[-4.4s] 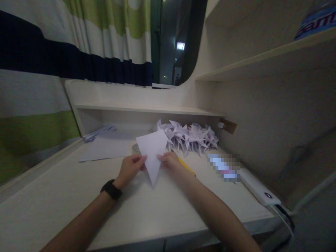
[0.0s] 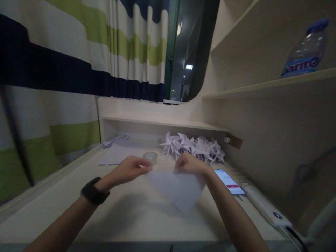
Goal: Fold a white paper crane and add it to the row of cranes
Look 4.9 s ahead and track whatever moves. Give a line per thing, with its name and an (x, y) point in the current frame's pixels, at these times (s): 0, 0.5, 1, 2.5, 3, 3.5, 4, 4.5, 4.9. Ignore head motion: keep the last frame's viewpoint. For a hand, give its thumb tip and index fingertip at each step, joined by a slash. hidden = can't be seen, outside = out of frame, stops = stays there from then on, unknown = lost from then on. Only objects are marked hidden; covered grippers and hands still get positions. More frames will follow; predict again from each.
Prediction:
folded white paper sheet: (178, 188) (165, 197) (164, 194) (163, 163) (164, 175) (164, 175) (165, 182) (163, 170) (156, 170)
left hand: (150, 168)/(151, 169) (156, 179)/(151, 184) (153, 180)/(149, 184) (158, 162)/(159, 163) (154, 170)/(151, 175) (153, 170)/(151, 173) (151, 172)/(151, 173) (150, 163)/(155, 164) (155, 163)/(156, 165)
right hand: (176, 172)/(176, 174) (177, 179)/(176, 179) (174, 173)/(172, 172) (171, 165)/(170, 163) (170, 171)/(170, 173) (170, 173)/(168, 168) (171, 175)/(168, 170) (172, 170)/(169, 165) (166, 175)/(162, 169)

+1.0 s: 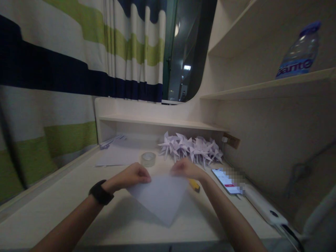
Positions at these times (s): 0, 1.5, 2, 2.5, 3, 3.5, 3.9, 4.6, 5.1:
folded white paper sheet: (162, 195) (161, 163) (162, 176) (162, 176) (164, 183) (161, 170) (154, 171) (160, 179) (165, 175)
left hand: (151, 181)/(147, 185) (156, 162)/(157, 163) (152, 170)/(150, 176) (151, 171)/(149, 174) (150, 173)/(149, 174) (149, 164)/(154, 164) (154, 164)/(154, 166) (160, 169)/(163, 170) (161, 173)/(164, 173)
right hand: (172, 173)/(171, 173) (169, 166)/(168, 163) (168, 171)/(169, 174) (169, 174)/(166, 169) (170, 176)/(167, 171) (170, 170)/(168, 166) (165, 175)/(160, 169) (169, 166)/(170, 163) (168, 167)/(172, 166)

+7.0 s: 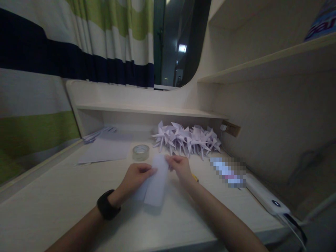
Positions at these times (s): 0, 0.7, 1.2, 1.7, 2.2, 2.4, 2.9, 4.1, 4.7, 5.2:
folded white paper sheet: (154, 182) (153, 179) (153, 177) (151, 177) (148, 178) (148, 178) (146, 179) (147, 183) (146, 181) (147, 188)
left hand: (157, 169)/(154, 177) (155, 166)/(155, 172) (154, 165)/(154, 170) (153, 165)/(153, 170) (151, 163)/(150, 170) (151, 165)/(151, 171) (150, 164)/(147, 172) (151, 169)/(148, 175) (151, 166)/(149, 171) (153, 170)/(152, 173)
right hand: (166, 157)/(166, 165) (161, 163)/(160, 170) (159, 168)/(159, 174) (157, 172)/(159, 177) (156, 176)/(161, 180) (157, 176)/(161, 179) (157, 186)/(162, 184) (156, 175)/(158, 180) (155, 180)/(160, 181) (156, 171)/(160, 177)

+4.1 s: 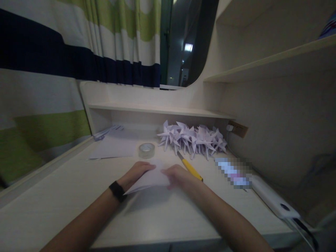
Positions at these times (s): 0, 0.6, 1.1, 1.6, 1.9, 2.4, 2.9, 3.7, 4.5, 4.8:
folded white paper sheet: (152, 179) (152, 177) (153, 185) (156, 192) (157, 194) (156, 197) (158, 196) (154, 182) (157, 180) (167, 189)
left hand: (157, 166)/(153, 172) (156, 163)/(155, 168) (159, 167)/(158, 170) (161, 174)/(158, 177) (162, 176)/(158, 180) (162, 178)/(160, 181) (160, 169)/(157, 175) (154, 161)/(150, 166) (155, 160)/(153, 165) (157, 163)/(158, 163)
right hand: (161, 172)/(163, 177) (160, 177)/(164, 178) (161, 169)/(165, 174) (163, 168)/(164, 170) (163, 165)/(164, 168) (163, 164)/(166, 169) (161, 168)/(164, 172) (161, 175)/(165, 180) (163, 171)/(164, 173) (164, 176)/(167, 177)

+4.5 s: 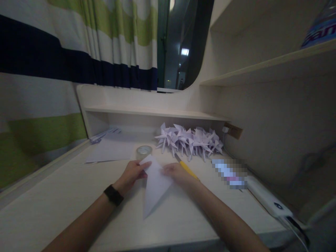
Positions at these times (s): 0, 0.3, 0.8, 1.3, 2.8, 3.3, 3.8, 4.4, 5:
folded white paper sheet: (155, 183) (165, 191) (164, 196) (154, 184) (175, 175) (161, 182) (159, 194) (159, 179) (175, 168)
left hand: (152, 163)/(150, 168) (155, 166)/(156, 166) (158, 174)/(153, 181) (148, 166)/(146, 170) (153, 173)/(152, 179) (155, 171)/(152, 178) (153, 177)/(148, 183) (154, 171)/(152, 176) (147, 164)/(148, 167)
right hand: (160, 173)/(162, 175) (162, 178)/(165, 179) (161, 175)/(161, 177) (167, 171)/(167, 174) (176, 158)/(178, 160) (165, 167)/(167, 168) (171, 176)/(169, 178) (166, 166)/(168, 169) (179, 155)/(180, 157)

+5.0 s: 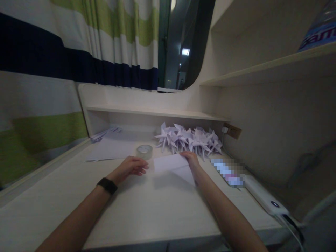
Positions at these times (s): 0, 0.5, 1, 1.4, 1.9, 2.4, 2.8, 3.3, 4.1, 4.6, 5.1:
folded white paper sheet: (175, 167) (164, 190) (159, 177) (156, 178) (157, 182) (163, 185) (157, 199) (160, 199) (164, 200) (165, 191) (169, 193)
yellow utility knife: (188, 171) (188, 171) (188, 171) (188, 171) (188, 171) (188, 171) (187, 169) (183, 168) (183, 195) (181, 192) (178, 191)
left hand: (148, 163)/(148, 166) (159, 182)/(151, 190) (157, 175)/(150, 180) (156, 180)/(155, 179) (158, 194)/(156, 190) (157, 187)/(159, 179) (151, 214)/(157, 213) unknown
right hand: (179, 154)/(179, 157) (167, 171)/(168, 173) (181, 155)/(179, 158) (171, 165)/(171, 165) (170, 182)/(169, 179) (170, 177)/(171, 178) (186, 172)/(189, 165) (192, 175)/(188, 167) (186, 201)/(180, 193) (183, 201)/(177, 189) (179, 197)/(174, 189)

